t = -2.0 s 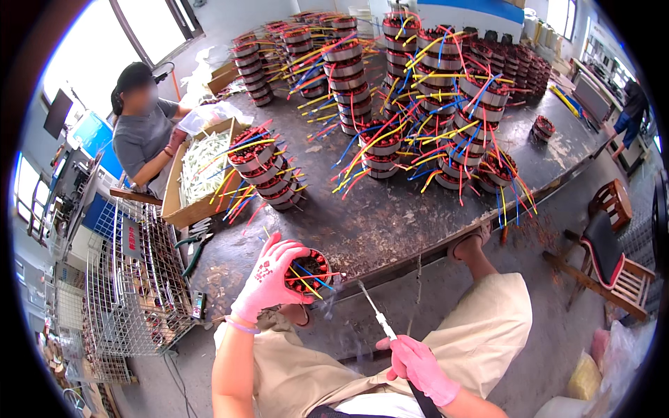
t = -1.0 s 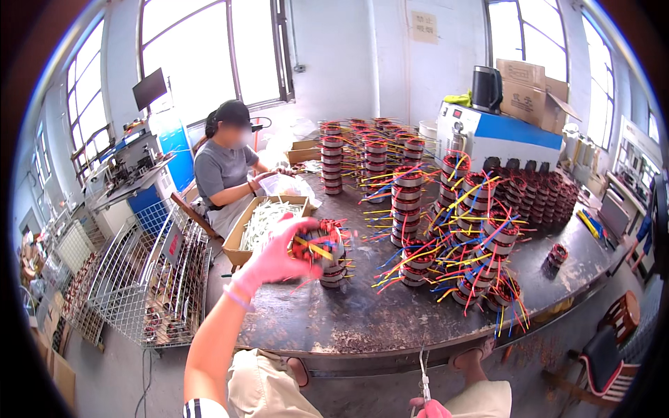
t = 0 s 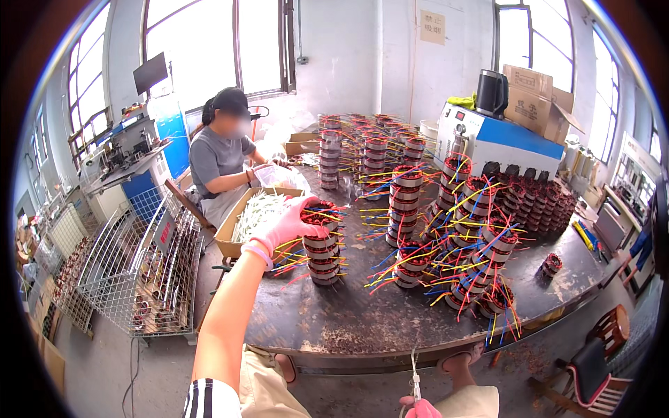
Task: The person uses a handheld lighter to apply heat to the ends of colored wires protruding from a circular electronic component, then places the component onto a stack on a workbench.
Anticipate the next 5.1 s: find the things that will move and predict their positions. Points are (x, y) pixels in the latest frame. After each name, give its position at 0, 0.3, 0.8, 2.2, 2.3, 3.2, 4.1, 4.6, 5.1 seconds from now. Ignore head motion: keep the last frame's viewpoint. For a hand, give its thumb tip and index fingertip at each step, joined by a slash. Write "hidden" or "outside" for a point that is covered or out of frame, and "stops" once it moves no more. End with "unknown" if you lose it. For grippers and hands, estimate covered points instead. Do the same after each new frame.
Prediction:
round stator with colored wires: (414, 254) (414, 254) (414, 254) (312, 327) (312, 328) (316, 328) (316, 329) stops
handheld torch lighter with thin metal nozzle: (416, 382) (415, 385) (427, 385) (386, 394) (386, 393) (385, 395) (385, 394) (385, 396) (380, 396)
left hand: (325, 235)/(318, 203) (320, 235)/(317, 200) (391, 301)/(393, 273) (314, 350)/(321, 311) (316, 348)/(322, 311) (337, 342)/(324, 305) (340, 318)/(323, 313) (315, 356)/(324, 311) (327, 356)/(323, 309)
right hand: (423, 399)/(403, 398) (423, 401)/(401, 401) (434, 401)/(411, 403) (393, 408)/(375, 409) (393, 408)/(376, 410) (392, 409)/(375, 414) (392, 409)/(376, 414) (391, 411)/(376, 415) (387, 412)/(372, 417)

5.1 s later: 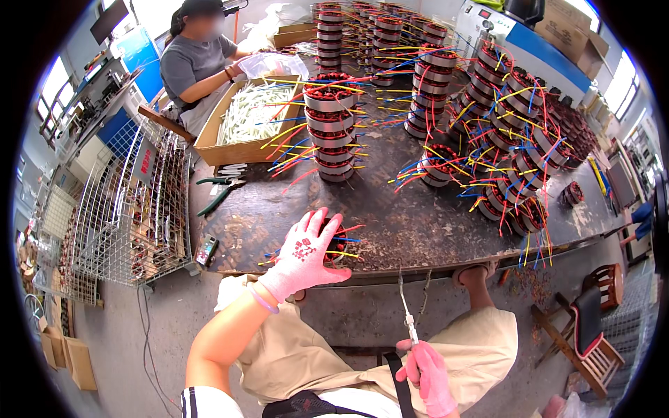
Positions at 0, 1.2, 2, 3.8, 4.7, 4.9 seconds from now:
round stator with colored wires: (325, 247) (337, 240) (338, 242) hidden (337, 242) (336, 242)
handheld torch lighter with thin metal nozzle: (411, 324) (385, 326) stops
left hand: (345, 275)/(336, 215) (332, 268)/(338, 213) (335, 269)/(338, 215) unknown
right hand: (420, 345)/(401, 349) (394, 344)/(375, 348) stops

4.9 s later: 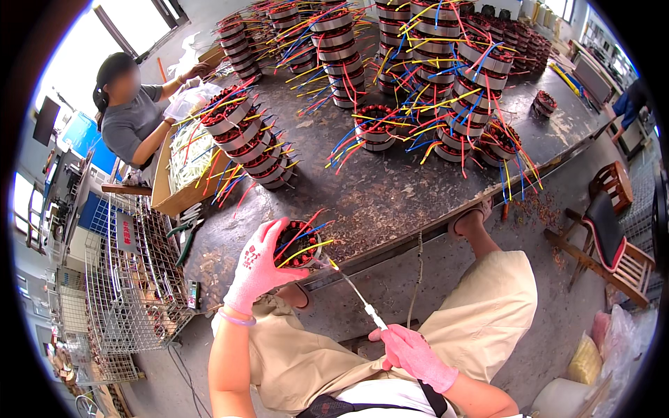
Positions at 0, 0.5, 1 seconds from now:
left hand: (302, 274)/(286, 219) (301, 274)/(286, 219) (301, 277)/(301, 225)

